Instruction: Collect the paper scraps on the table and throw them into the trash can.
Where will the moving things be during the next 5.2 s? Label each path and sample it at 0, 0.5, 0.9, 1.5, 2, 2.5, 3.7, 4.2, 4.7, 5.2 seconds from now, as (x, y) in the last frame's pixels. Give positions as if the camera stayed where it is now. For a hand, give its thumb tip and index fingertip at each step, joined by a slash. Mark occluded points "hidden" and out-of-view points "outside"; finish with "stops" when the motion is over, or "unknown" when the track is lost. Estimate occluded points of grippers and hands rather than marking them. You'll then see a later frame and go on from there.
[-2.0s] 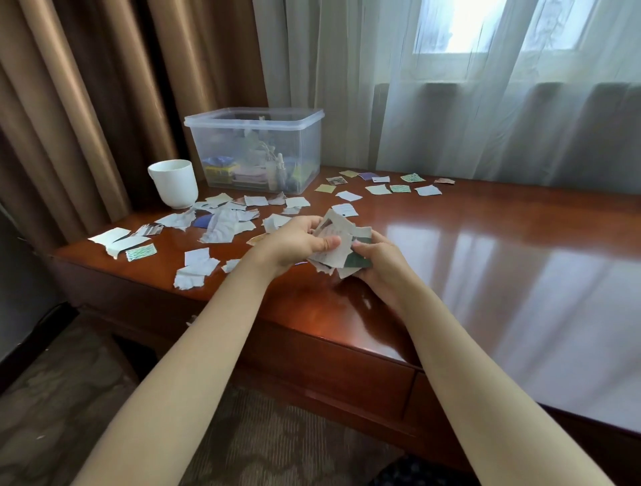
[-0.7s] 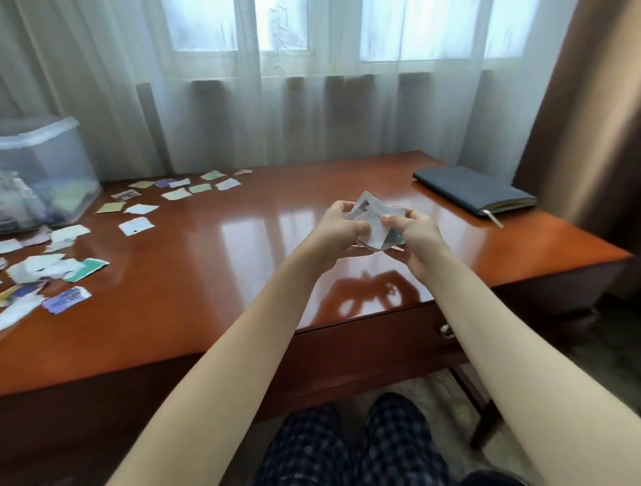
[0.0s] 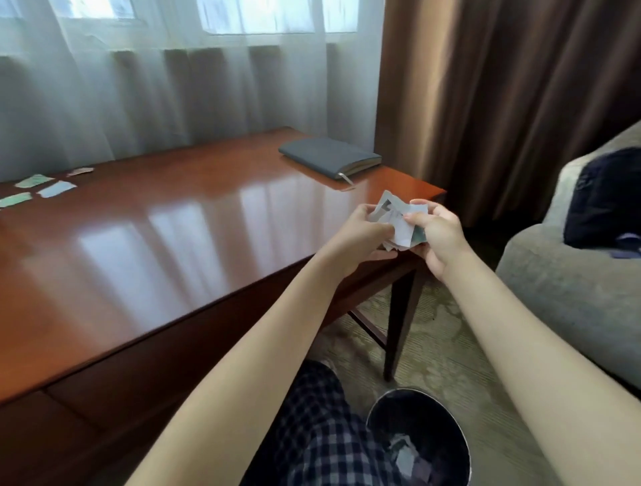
stack of white and green paper scraps: (399, 220) (450, 312) (437, 392) (431, 414) (412, 453) (412, 453) hidden hidden hidden hidden
left hand: (394, 234)/(387, 213) (442, 323)/(439, 300) (425, 400)/(415, 370) (421, 420)/(413, 390) (395, 398)/(402, 364) (385, 323)/(396, 298) (203, 226)/(213, 200) (98, 213)/(108, 193) (56, 216)/(64, 198) (42, 178)/(45, 167)
right hand: (404, 215)/(408, 202) (453, 309)/(456, 296) (441, 406)/(435, 385) (434, 417)/(440, 406) (448, 414)/(453, 399) (427, 331)/(423, 304) (274, 210)/(269, 199) (164, 194)/(159, 189) (103, 182)/(98, 187) (89, 172)/(80, 176)

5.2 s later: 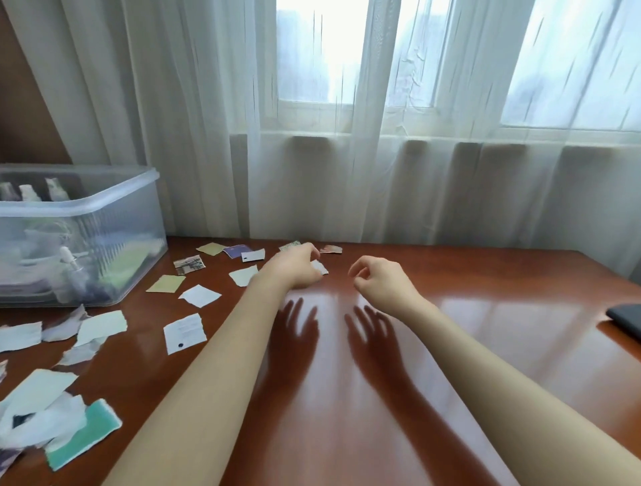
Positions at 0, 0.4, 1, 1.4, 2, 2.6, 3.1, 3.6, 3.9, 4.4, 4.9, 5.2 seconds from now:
green patterned paper scraps: (289, 246) (289, 246) (289, 246) (301, 253) (288, 232) (278, 267) (281, 269) (279, 269) (261, 256) (249, 277) (246, 277) (217, 241)
pink and white printed paper scraps: (332, 250) (332, 250) (332, 250) (324, 247) (307, 273) (309, 272) (310, 270) (309, 269) (306, 269) (305, 268) (283, 236) (257, 247)
small green patterned paper scrap: (279, 271) (279, 271) (279, 271) (279, 271) (279, 271) hidden hidden (278, 280) (260, 264) hidden hidden hidden
left hand: (315, 269)/(318, 252) (288, 240)/(296, 230) (289, 246)/(295, 242) (295, 245)/(290, 245) (275, 225)/(278, 218) (276, 253)/(280, 250) (286, 278)/(282, 259) (289, 274)/(286, 261) (271, 259)/(272, 246) (260, 282)/(247, 265) (251, 274)/(237, 259) (212, 234)/(202, 220)
right hand: (359, 277)/(346, 276) (335, 243)/(330, 241) (322, 244)/(337, 241) (320, 247)/(327, 247) (308, 277)/(314, 268) (309, 277)/(310, 262) (317, 273)/(310, 265) (318, 271)/(303, 263) (308, 272)/(304, 267) (307, 271)/(303, 267) (274, 238)/(277, 229) (247, 247)/(254, 245)

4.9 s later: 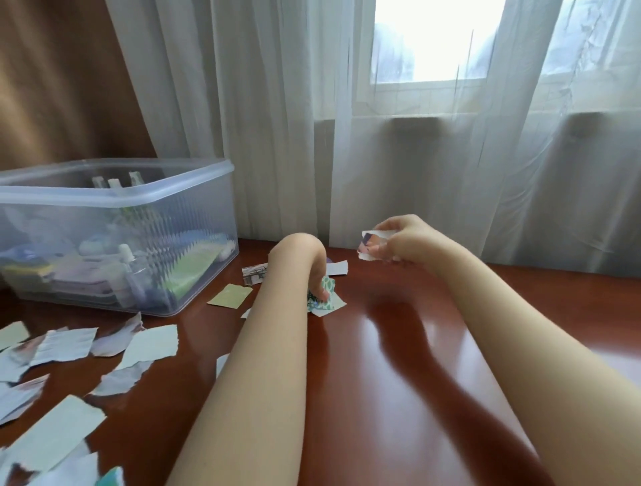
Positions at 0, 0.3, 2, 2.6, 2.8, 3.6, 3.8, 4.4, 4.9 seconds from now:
green patterned paper scraps: (322, 297) (291, 247) (293, 259) (289, 246) (259, 258) (251, 275) (253, 275) (253, 270) (231, 282)
pink and white printed paper scraps: (374, 246) (338, 258) (352, 245) (347, 247) (341, 249) (266, 315) (267, 316) (264, 310) (281, 287)
left hand: (329, 293)/(312, 271) (285, 239)/(275, 221) (298, 259)/(287, 243) (293, 251)/(283, 234) (263, 264)/(248, 245) (250, 284)/(240, 262) (252, 283)/(242, 261) (254, 276)/(251, 250) (234, 279)/(223, 259)
right hand: (362, 248)/(365, 236) (325, 257)/(333, 255) (343, 245)/(346, 240) (337, 250)/(340, 243) (330, 251)/(335, 246) (272, 321)/(250, 293) (273, 329)/(257, 294) (263, 325)/(260, 288) (264, 311)/(267, 282)

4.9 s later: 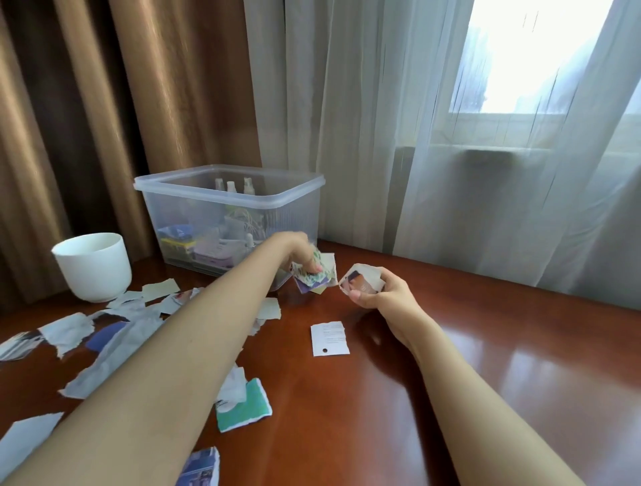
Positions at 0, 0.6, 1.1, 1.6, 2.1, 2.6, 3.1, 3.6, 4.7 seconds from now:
green patterned paper scraps: (316, 273) (318, 293) (313, 300) (351, 320) (433, 368) outside hidden hidden hidden
pink and white printed paper scraps: (361, 282) (342, 326) (335, 330) (382, 320) (457, 359) outside hidden hidden hidden
white paper scrap with black dot: (330, 339) (330, 339) (327, 335) (376, 338) hidden hidden hidden hidden hidden
left hand: (321, 270)/(310, 254) (306, 288)/(298, 269) (314, 305)/(287, 274) (352, 326)/(357, 319) (444, 348)/(469, 387) outside unknown
right hand: (346, 297)/(351, 275) (345, 350)/(328, 315) (327, 342)/(337, 318) (373, 340)/(366, 331) (453, 392)/(463, 391) outside unknown

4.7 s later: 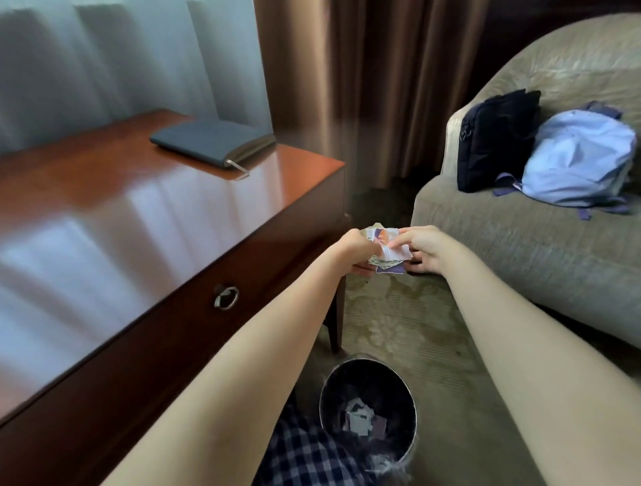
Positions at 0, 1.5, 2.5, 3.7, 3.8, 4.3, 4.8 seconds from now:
green patterned paper scraps: (386, 251) (359, 426) (359, 426) hidden hidden hidden hidden
pink and white printed paper scraps: (387, 243) (365, 427) (365, 427) hidden hidden hidden hidden
left hand: (378, 250)/(376, 248) (351, 380)/(342, 363) (282, 276)/(282, 242) outside outside unknown
right hand: (388, 249)/(387, 233) (389, 385)/(392, 382) (314, 246)/(300, 235) outside outside outside unknown

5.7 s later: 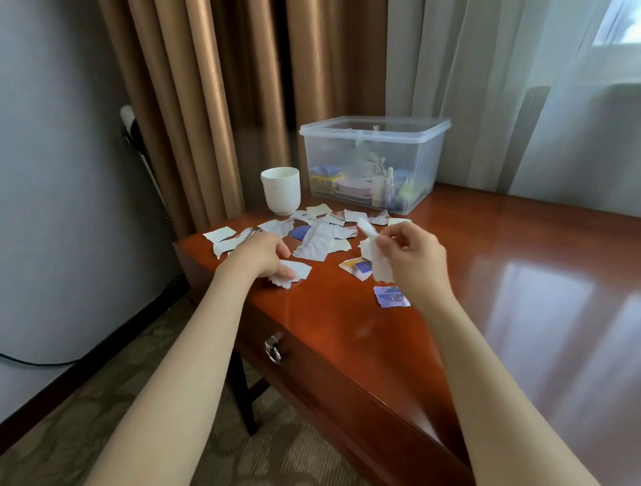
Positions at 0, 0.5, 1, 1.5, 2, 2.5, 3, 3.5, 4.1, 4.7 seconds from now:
long white paper strip: (378, 253) (389, 302) (390, 302) (380, 295) (386, 295) (401, 300) (402, 304) (415, 265) (392, 265) (395, 271)
crumpled white paper scraps: (290, 273) (292, 273) (301, 266) (364, 218) (372, 257) (373, 252) (370, 237) (354, 236) (349, 235) (351, 244)
purple printed paper scrap: (392, 297) (386, 292) (380, 288) hidden hidden hidden hidden (432, 257) (412, 262) hidden
left hand: (295, 270)/(291, 250) (294, 278)/(295, 253) (311, 272)/(303, 238) (378, 221)/(366, 205) (373, 258)/(395, 233) (372, 254)/(382, 234) (378, 232)/(381, 216) (363, 236)/(348, 222) (356, 237)/(353, 224) (363, 238)/(337, 232)
right hand: (381, 231)/(377, 235) (372, 283)/(377, 285) (374, 282)/(388, 282) (383, 295)/(386, 279) (390, 292)/(384, 276) (401, 297)/(405, 276) (399, 305)/(400, 284) (406, 263)/(418, 241) (382, 263)/(397, 256) (389, 267)/(419, 258)

